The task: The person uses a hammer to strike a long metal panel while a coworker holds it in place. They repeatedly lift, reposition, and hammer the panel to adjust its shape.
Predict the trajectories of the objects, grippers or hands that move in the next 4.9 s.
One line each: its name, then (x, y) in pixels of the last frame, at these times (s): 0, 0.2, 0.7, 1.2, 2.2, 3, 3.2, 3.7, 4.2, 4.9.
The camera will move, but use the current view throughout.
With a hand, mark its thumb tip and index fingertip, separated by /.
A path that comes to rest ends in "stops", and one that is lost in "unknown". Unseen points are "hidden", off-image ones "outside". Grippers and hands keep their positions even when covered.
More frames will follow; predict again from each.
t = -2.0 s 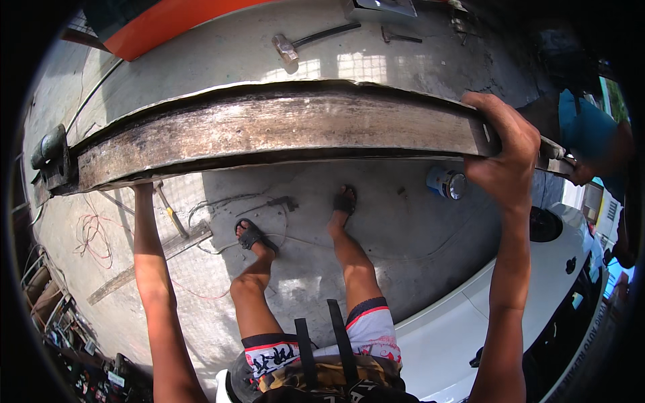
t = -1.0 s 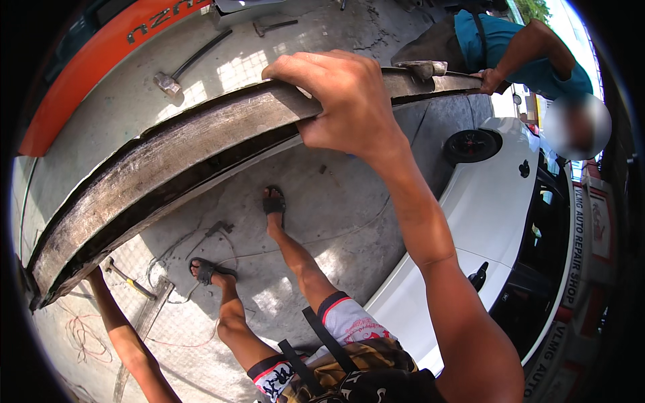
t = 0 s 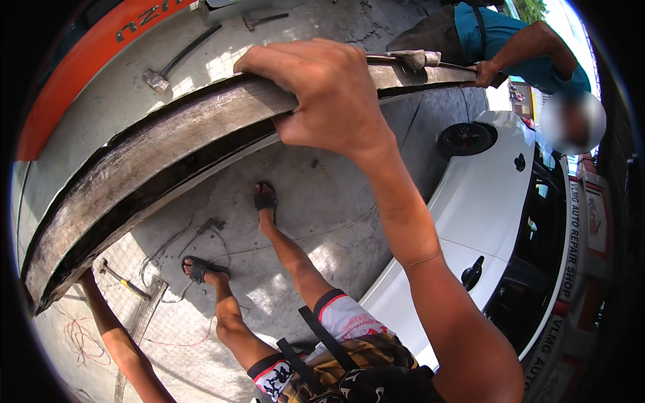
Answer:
long metal truck panel: (242, 116) (243, 116) (242, 112) (243, 119) (235, 120) (238, 123) (239, 119) (235, 118) (234, 127) (338, 100)
right hand: (275, 97)/(248, 72) (274, 98)/(247, 71) (276, 96)/(246, 66) (272, 100)/(244, 72) (270, 100)/(245, 71) (272, 105)/(245, 74) (270, 100)/(244, 70) (269, 98)/(244, 72) (261, 97)/(244, 80) (247, 115)/(234, 95)

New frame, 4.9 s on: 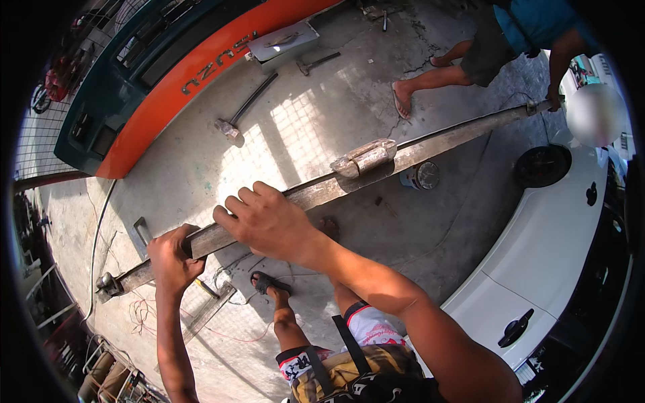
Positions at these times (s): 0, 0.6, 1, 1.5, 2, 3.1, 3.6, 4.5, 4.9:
long metal truck panel: (322, 191) (330, 191) (340, 167) (344, 159) (322, 166) (347, 161) (288, 186) (298, 207) (304, 224)
left hand: (201, 256)/(196, 232) (197, 253)/(191, 230) (193, 255)/(177, 227) (187, 252)/(168, 225) (200, 242)/(191, 222) (213, 235)/(198, 212) (106, 286)/(102, 258) (131, 299)/(144, 271) (132, 313)/(142, 279)
right hand: (242, 222)/(230, 214) (473, 113)/(484, 101) (464, 116)/(467, 115) (460, 114)/(462, 111) (451, 127)/(467, 111) (239, 163)/(271, 166) (253, 166)/(279, 162) (260, 203)/(316, 216) (271, 226)/(323, 236)

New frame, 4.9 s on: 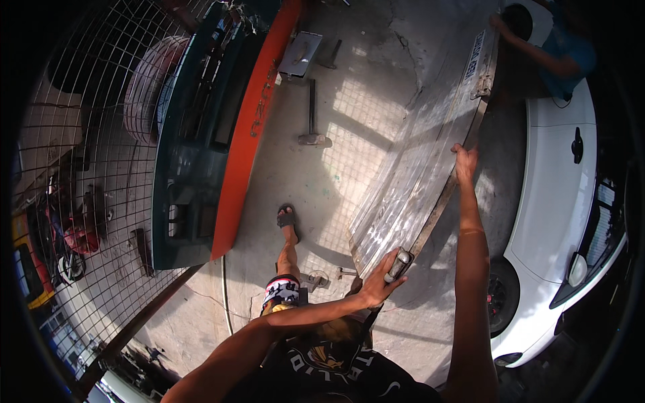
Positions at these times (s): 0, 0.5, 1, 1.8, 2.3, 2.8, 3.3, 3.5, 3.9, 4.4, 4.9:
long metal truck panel: (428, 161) (435, 146) (446, 150) (444, 115) (451, 85) (459, 76) (463, 55) stops
sledgehammer with dark pipe handle: (312, 125) (312, 125) (315, 134) (306, 99) (343, 20) outside outside outside outside outside outside
left hand: (408, 280)/(398, 248) (372, 257)/(380, 235) (315, 132)/(305, 137) (318, 94)/(317, 93) (363, 12)/(360, 8) outside outside outside outside outside outside
right hand: (456, 146)/(477, 136) (457, 155)/(476, 144) (469, 193)/(492, 186) (447, 172)/(470, 167) (438, 173)/(466, 173) (428, 153)/(409, 167) (482, 60)/(469, 63) (479, 4)/outside (464, 3)/outside outside outside

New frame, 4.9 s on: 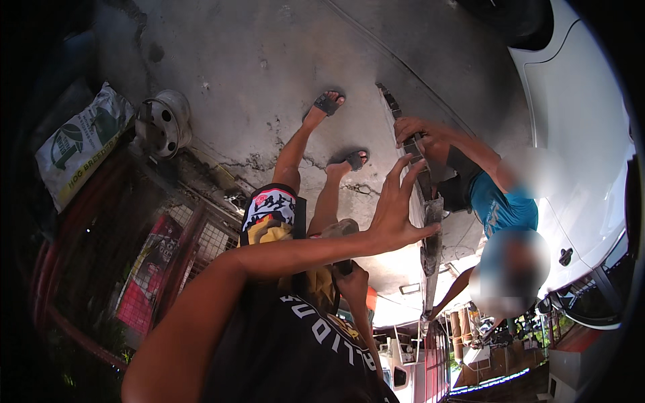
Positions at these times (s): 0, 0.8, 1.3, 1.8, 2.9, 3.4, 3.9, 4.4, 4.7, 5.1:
sledgehammer with dark pipe handle: (343, 247) (345, 253) (339, 251) (339, 245) (347, 235) (410, 296) (435, 278) (445, 278) (456, 303) (458, 341)
left hand: (436, 224)/(423, 169) (442, 233)/(448, 207) (435, 234)/(448, 199) (432, 230)/(455, 184) (403, 156)/(417, 113) (402, 148)/(407, 130) (403, 152)/(403, 124) (400, 154)/(411, 117) (401, 152)/(405, 117) (402, 152)/(405, 112)
right hand: (335, 270)/(342, 266) (334, 261)/(340, 260) (329, 259)/(336, 257) (329, 255)/(335, 256) (333, 257)/(339, 255) (377, 305)/(368, 302) (418, 301)/(389, 289) (429, 296)/(398, 288) (440, 331)/(405, 308) (427, 339)/(410, 320)

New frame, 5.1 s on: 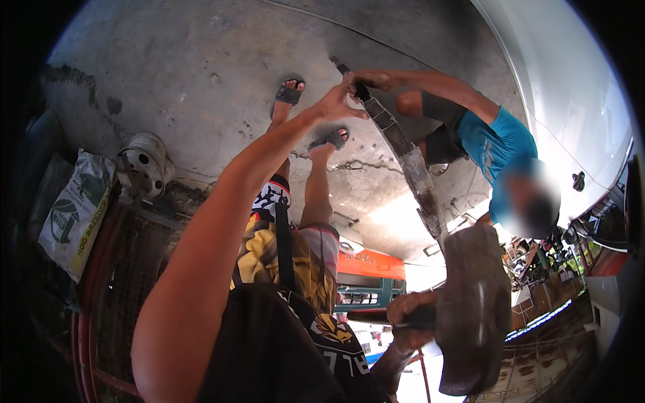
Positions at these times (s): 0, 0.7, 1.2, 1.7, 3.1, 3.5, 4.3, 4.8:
long metal truck panel: (415, 176) (398, 177) (450, 234) (424, 214) (440, 241) (443, 238) (444, 244) (444, 239)
sledgehammer with dark pipe handle: (469, 310) (378, 257) (345, 242) (355, 247) (383, 294) (402, 304) (412, 290) (436, 283)
left hand: (364, 118)/(355, 77) (358, 119)/(350, 76) (417, 238)/(447, 211) (402, 201)/(419, 182) (427, 226)/(436, 209) (420, 220)/(434, 202) (420, 229)/(435, 214) (423, 232)/(439, 217)
right hand: (429, 316)/(410, 296) (368, 278)/(358, 276) (342, 259)/(338, 266) (340, 267)/(338, 266) (370, 309)/(366, 304) (394, 308)/(392, 308) (403, 300)/(402, 298) (424, 289)/(427, 284)

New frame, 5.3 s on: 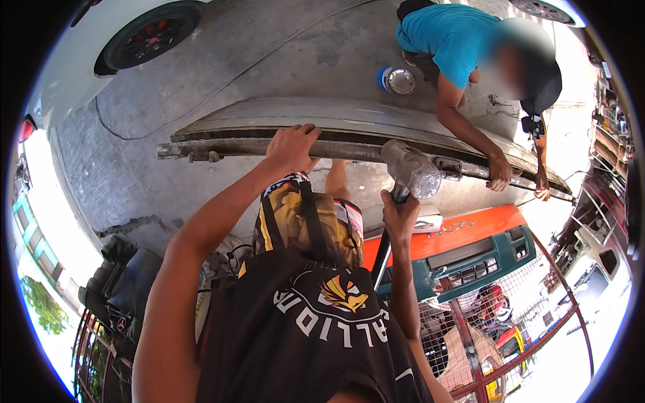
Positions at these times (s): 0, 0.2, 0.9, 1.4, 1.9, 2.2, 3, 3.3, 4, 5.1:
long metal truck panel: (368, 133) (369, 133) (378, 141) (398, 141) (382, 129) (416, 155) (491, 158) (500, 160) (524, 170) (530, 172)
sledgehammer with dark pipe handle: (409, 174) (411, 178) (408, 176) (387, 219) (341, 239) (333, 256) (479, 232) (522, 201) (513, 230) (556, 201)
left hand: (316, 159)/(316, 133) (318, 157)/(318, 132) (315, 153)/(320, 127) (316, 149)/(318, 125) (324, 129)/(329, 99) (424, 147)/(438, 118) (430, 160)/(434, 130) (449, 171)/(456, 134) (490, 174)/(500, 156) (519, 182)/(522, 166)
right hand: (383, 194)/(392, 193) (384, 197)/(393, 195) (383, 193)/(387, 197) (363, 230)/(374, 221) (326, 251)/(327, 251) (319, 265)/(316, 265) (468, 243)/(464, 245) (513, 216)/(511, 213) (509, 247)/(506, 244) (549, 212)/(548, 214)

